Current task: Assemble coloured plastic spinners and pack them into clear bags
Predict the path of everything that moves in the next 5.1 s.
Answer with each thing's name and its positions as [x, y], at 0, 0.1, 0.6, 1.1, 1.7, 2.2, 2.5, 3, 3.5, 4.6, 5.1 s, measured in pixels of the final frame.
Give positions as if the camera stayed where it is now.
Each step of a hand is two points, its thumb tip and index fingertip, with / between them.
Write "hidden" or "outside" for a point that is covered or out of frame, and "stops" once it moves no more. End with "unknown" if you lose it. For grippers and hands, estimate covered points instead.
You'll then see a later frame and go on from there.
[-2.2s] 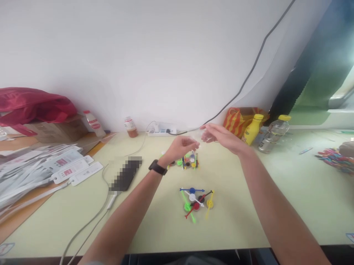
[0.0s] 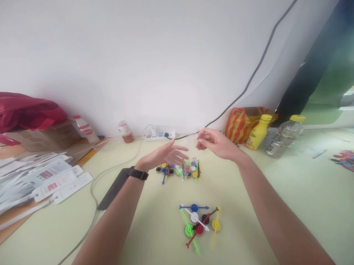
clear plastic bag: [187, 152] [187, 152] [188, 162] [184, 169] [184, 170] [185, 158] [189, 153] [191, 149] [181, 150] [186, 155] [186, 156]
blue plastic spinner: [194, 208] [194, 208] [194, 208] [194, 208] [194, 208] [194, 208] [194, 208] [194, 208] [194, 208] [195, 149] [193, 153]
left hand: [178, 142]/[190, 153] [176, 140]/[193, 152] [184, 160]/[196, 155] [190, 172]/[204, 161] [186, 174]/[204, 162] [184, 154]/[192, 143] [199, 158]/[193, 131] [191, 163]/[190, 133] [180, 158]/[182, 139] [179, 164]/[190, 150] [181, 162]/[192, 150]
right hand: [198, 141]/[199, 142] [195, 144]/[196, 144] [193, 159]/[190, 158] [202, 174]/[182, 165] [197, 178]/[181, 170] [197, 155]/[188, 158] [194, 140]/[192, 149] [200, 126]/[200, 137] [186, 211]/[181, 205] [203, 145]/[203, 146] [203, 149]/[201, 149]

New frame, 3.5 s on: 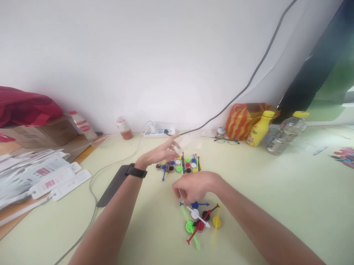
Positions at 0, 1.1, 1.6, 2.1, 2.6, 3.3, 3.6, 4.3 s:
clear plastic bag: [181, 146] [186, 151] [186, 153] [187, 152] [180, 145] [178, 146] [179, 153] [183, 154]
blue plastic spinner: [195, 205] [195, 145] [194, 149] [192, 151] [182, 144] [173, 153] hidden hidden
white plastic spinner: [195, 213] [195, 213] [195, 213] [195, 213] [195, 213] [194, 193] [197, 177] [193, 151]
left hand: [180, 155]/[182, 135] [179, 161]/[191, 146] [181, 158]/[192, 146] [184, 159]/[194, 147] [175, 144]/[183, 139] [171, 143]/[186, 136] [177, 155]/[183, 149] [182, 154]/[193, 148]
right hand: [186, 207]/[181, 201] [204, 142]/[204, 142] [203, 145]/[201, 145] [200, 145]/[199, 143] [199, 187]/[197, 185] [189, 186]/[190, 187] [206, 168]/[206, 169] [200, 147]/[200, 145]

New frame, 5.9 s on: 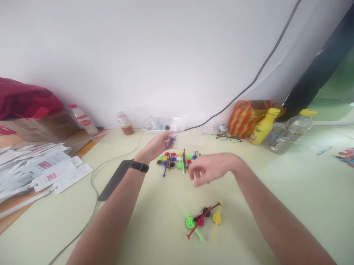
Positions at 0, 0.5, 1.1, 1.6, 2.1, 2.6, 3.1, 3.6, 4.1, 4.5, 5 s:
clear plastic bag: [176, 131] [182, 136] [191, 144] [193, 145] [192, 144] [191, 142] [186, 133] [185, 134] [189, 141] [194, 153] [196, 153]
blue plastic spinner: [171, 139] [179, 147] [189, 150] [191, 153] [192, 153] [191, 151] hidden hidden hidden hidden hidden
white plastic spinner: [183, 147] [177, 140] [185, 149] [187, 150] [188, 150] [187, 148] [182, 142] [182, 143] [186, 148] [192, 154] [195, 155]
green plastic spinner: [190, 222] [176, 202] [205, 130] [205, 133] [205, 144] [199, 156] [189, 144] [188, 146] [191, 150] [198, 156] [200, 156]
red plastic spinner: [200, 220] [200, 220] [200, 220] [200, 220] [200, 220] [200, 220] [200, 220] [202, 216] [208, 147] [221, 126] [218, 128]
black plastic spinner: [206, 212] [206, 212] [206, 212] [206, 212] [206, 212] [206, 212] [206, 212] [206, 212] [201, 154] [213, 129] [211, 131]
left hand: [175, 132]/[177, 134] [183, 143]/[185, 142] [191, 156]/[194, 150] [192, 159]/[194, 152] [193, 159]/[196, 153] [191, 153]/[194, 148] [193, 152]/[192, 143] [190, 153]/[190, 144] [194, 158]/[196, 149] [201, 163]/[200, 155] [202, 163]/[201, 155]
right hand: [197, 189]/[195, 184] [179, 196]/[180, 195] [217, 125]/[214, 125] [216, 128]/[213, 130] [208, 135]/[208, 137] [207, 139]/[206, 141] [199, 154]/[200, 154] [202, 217]/[194, 219] [202, 143]/[203, 140] [223, 117]/[226, 114] [220, 116]/[222, 115]

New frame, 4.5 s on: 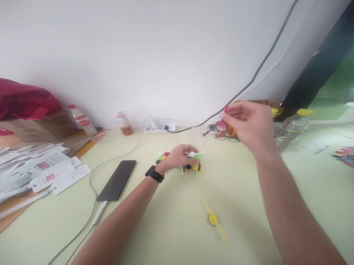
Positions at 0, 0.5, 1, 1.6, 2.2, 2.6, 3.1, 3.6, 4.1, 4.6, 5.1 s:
clear plastic bag: [194, 153] [195, 153] [196, 149] [199, 151] [200, 153] [201, 153] [200, 153] [185, 135] [188, 141] [193, 148] [196, 151]
red plastic spinner: [221, 126] [217, 128] [198, 135] [210, 139] [207, 145] [207, 148] [202, 153] [187, 141] [187, 144] [192, 149] [199, 152]
black plastic spinner: [212, 129] [210, 131] [194, 144] [192, 151] [194, 153] [194, 153] [194, 153] [182, 143] [182, 144] hidden hidden
yellow plastic spinner: [213, 219] [213, 219] [213, 219] [213, 219] [213, 219] [213, 219] [213, 219] [213, 219] [214, 214] [209, 135] [200, 138]
left hand: [201, 162]/[200, 155] [202, 162]/[200, 155] [205, 157]/[201, 153] [205, 157]/[203, 152] [208, 161]/[204, 155] [207, 160]/[204, 155] [207, 162]/[205, 156] [196, 148]/[194, 140] [196, 150]/[193, 143] [200, 157]/[199, 150] [208, 161]/[204, 156]
right hand: [223, 117]/[225, 114] [220, 116]/[221, 115] [201, 131]/[199, 128] [213, 131]/[210, 131] [212, 136]/[211, 143] [215, 139]/[213, 144] [215, 146]/[210, 149] [205, 187]/[202, 178] [209, 210]/[200, 205] [217, 124]/[218, 120] [203, 131]/[198, 134]

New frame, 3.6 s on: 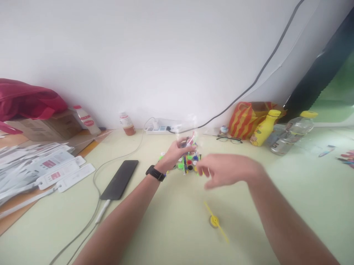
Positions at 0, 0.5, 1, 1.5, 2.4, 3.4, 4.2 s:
clear plastic bag: [187, 135] [189, 141] [194, 148] [198, 152] [200, 151] [197, 148] [197, 147]
red plastic spinner: [189, 142] [188, 144] [193, 150] [200, 152] [201, 147] [196, 142] [202, 151]
yellow plastic spinner: [215, 221] [215, 215] [211, 136] [201, 139] [194, 148] [188, 143] [197, 150]
left hand: [197, 148]/[195, 141] [197, 151]/[194, 144] [201, 158]/[200, 151] [209, 162]/[205, 157] [207, 156]/[207, 146] [200, 145]/[200, 140] [199, 141]/[198, 143]
right hand: [206, 188]/[203, 178] [209, 211]/[201, 206] [218, 125]/[219, 122] [204, 132]/[200, 135] [207, 138]/[208, 133] [210, 158]/[211, 156] [198, 140]/[198, 136]

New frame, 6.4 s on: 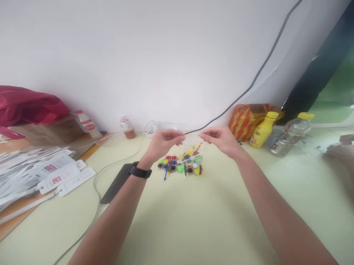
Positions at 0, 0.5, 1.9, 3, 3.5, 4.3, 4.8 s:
clear plastic bag: [192, 148] [191, 148] [191, 146] [189, 145] [189, 142] [186, 142] [189, 149]
red plastic spinner: [195, 152] [194, 152] [195, 148] [193, 145] [193, 143] [189, 142] [191, 149]
yellow plastic spinner: [190, 152] [189, 152] [190, 147] [188, 145] [188, 142] [184, 141] [186, 149]
left hand: [186, 138]/[185, 137] [185, 140]/[183, 140] [184, 139]/[184, 135] [182, 139]/[182, 137] [184, 139]/[183, 140] [184, 137]/[185, 132] [190, 143]/[191, 145]
right hand: [200, 136]/[200, 138] [200, 141]/[203, 140] [203, 137]/[201, 135] [203, 135]/[201, 136] [198, 134]/[197, 138] [198, 135]/[196, 131] [196, 140]/[198, 145]

